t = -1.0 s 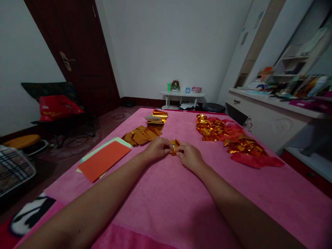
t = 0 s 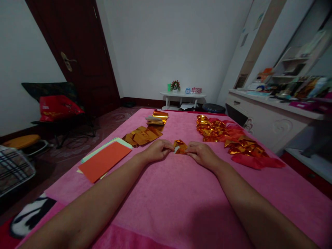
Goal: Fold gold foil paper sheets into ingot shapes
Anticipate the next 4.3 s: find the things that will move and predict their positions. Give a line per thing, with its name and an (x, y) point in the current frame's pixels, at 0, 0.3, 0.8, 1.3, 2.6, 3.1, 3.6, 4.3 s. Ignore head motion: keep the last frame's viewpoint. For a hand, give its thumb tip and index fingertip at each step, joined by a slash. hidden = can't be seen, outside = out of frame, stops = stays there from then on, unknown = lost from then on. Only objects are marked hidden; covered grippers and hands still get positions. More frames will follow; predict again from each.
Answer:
left hand: (169, 151)/(177, 152) (171, 147)/(177, 148) (172, 147)/(177, 145) (171, 155)/(177, 155) (173, 152)/(175, 152) (175, 146)/(172, 148) (178, 149)/(172, 147) (178, 143)/(178, 150)
right hand: (188, 153)/(182, 155) (189, 151)/(181, 152) (187, 149)/(182, 151) (191, 152)/(186, 152) (187, 153)/(186, 153) (188, 147)/(189, 150) (184, 149)/(186, 149) (183, 146)/(183, 153)

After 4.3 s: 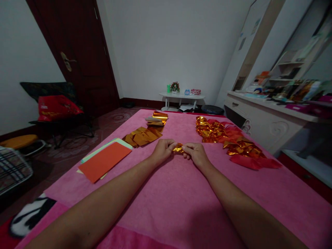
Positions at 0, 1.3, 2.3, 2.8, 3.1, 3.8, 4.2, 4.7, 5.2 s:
left hand: (178, 144)/(178, 150) (179, 145)/(181, 148) (178, 147)/(180, 146) (176, 148)/(180, 145) (173, 149)/(180, 146) (173, 149)/(181, 144) (172, 149)/(181, 144) (176, 149)/(184, 147) (175, 147)/(177, 146)
right hand: (183, 147)/(183, 153) (181, 146)/(181, 148) (181, 145)/(180, 149) (180, 146)/(181, 152) (179, 149)/(178, 146) (180, 148)/(179, 145) (181, 148)/(179, 146) (181, 147)/(180, 149) (185, 146)/(182, 146)

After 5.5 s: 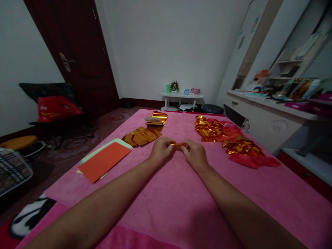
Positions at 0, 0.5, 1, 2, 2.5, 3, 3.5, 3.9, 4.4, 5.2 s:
gold foil paper ingot: (177, 145) (179, 146) (178, 147) (178, 146) (179, 146) (181, 146) (184, 141) (186, 142) (185, 143) (213, 140)
left hand: (174, 145)/(176, 143) (175, 145)/(170, 149) (176, 144)/(169, 148) (176, 138)/(177, 148) (175, 139)/(176, 149) (177, 141)/(174, 152) (171, 136)/(175, 148) (185, 149)/(187, 148) (182, 149)/(183, 151) (182, 151)/(182, 154)
right hand: (184, 146)/(181, 145) (184, 146)/(185, 148) (184, 144)/(186, 149) (184, 143)/(183, 148) (184, 140)/(184, 152) (187, 140)/(185, 148) (190, 137)/(189, 149) (189, 137)/(192, 150) (189, 138)/(188, 148) (222, 138)/(221, 138)

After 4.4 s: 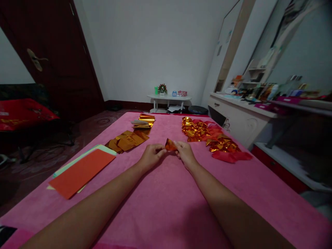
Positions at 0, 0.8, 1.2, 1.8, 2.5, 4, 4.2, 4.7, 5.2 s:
gold foil paper ingot: (171, 145) (197, 140) (188, 136) hidden hidden hidden hidden hidden hidden
gold foil paper sheet: hidden hidden hidden (139, 133) (160, 142) (164, 145) stops
left hand: (167, 151)/(169, 153) (168, 154)/(169, 156) (156, 146)/(156, 143) (144, 135)/(147, 132) (154, 135)/(155, 136) (160, 146)/(153, 154) (158, 150)/(154, 147) (159, 146)/(154, 137) (154, 140)/(154, 143)
right hand: (174, 140)/(173, 149) (204, 138)/(204, 138) (193, 138)/(187, 132) (174, 145)/(171, 141) (167, 150)/(164, 143) (173, 146)/(175, 154) (174, 148)/(176, 153) (167, 147)/(169, 145) (170, 141)/(171, 146)

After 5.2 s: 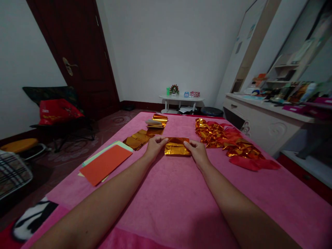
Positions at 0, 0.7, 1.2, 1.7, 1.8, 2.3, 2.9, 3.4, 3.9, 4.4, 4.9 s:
left hand: (169, 140)/(169, 142) (170, 142)/(169, 137) (173, 145)/(174, 138) (174, 144)/(172, 135) (175, 144)/(173, 137) (172, 141)/(171, 144) (171, 142)/(169, 142) (172, 142)/(171, 143) (173, 143)/(173, 142) (173, 141)/(172, 142) (177, 145)/(178, 143)

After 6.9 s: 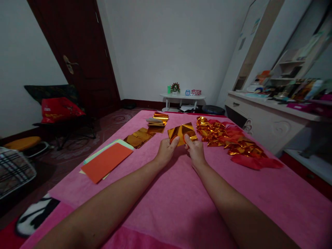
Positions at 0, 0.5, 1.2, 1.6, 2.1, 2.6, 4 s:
gold foil paper sheet: (182, 134) (177, 136) (183, 133) (176, 139) (178, 147) (180, 143) (183, 142)
left hand: (180, 138)/(183, 145) (176, 138)/(179, 140) (167, 133)/(167, 144) (176, 135)/(173, 137) (173, 136)/(171, 145) (179, 143)/(177, 137) (178, 146)/(173, 134)
right hand: (185, 136)/(187, 149) (195, 135)/(192, 143) (193, 135)/(192, 145) (184, 139)/(185, 148) (184, 140)/(181, 145) (188, 138)/(188, 139) unknown

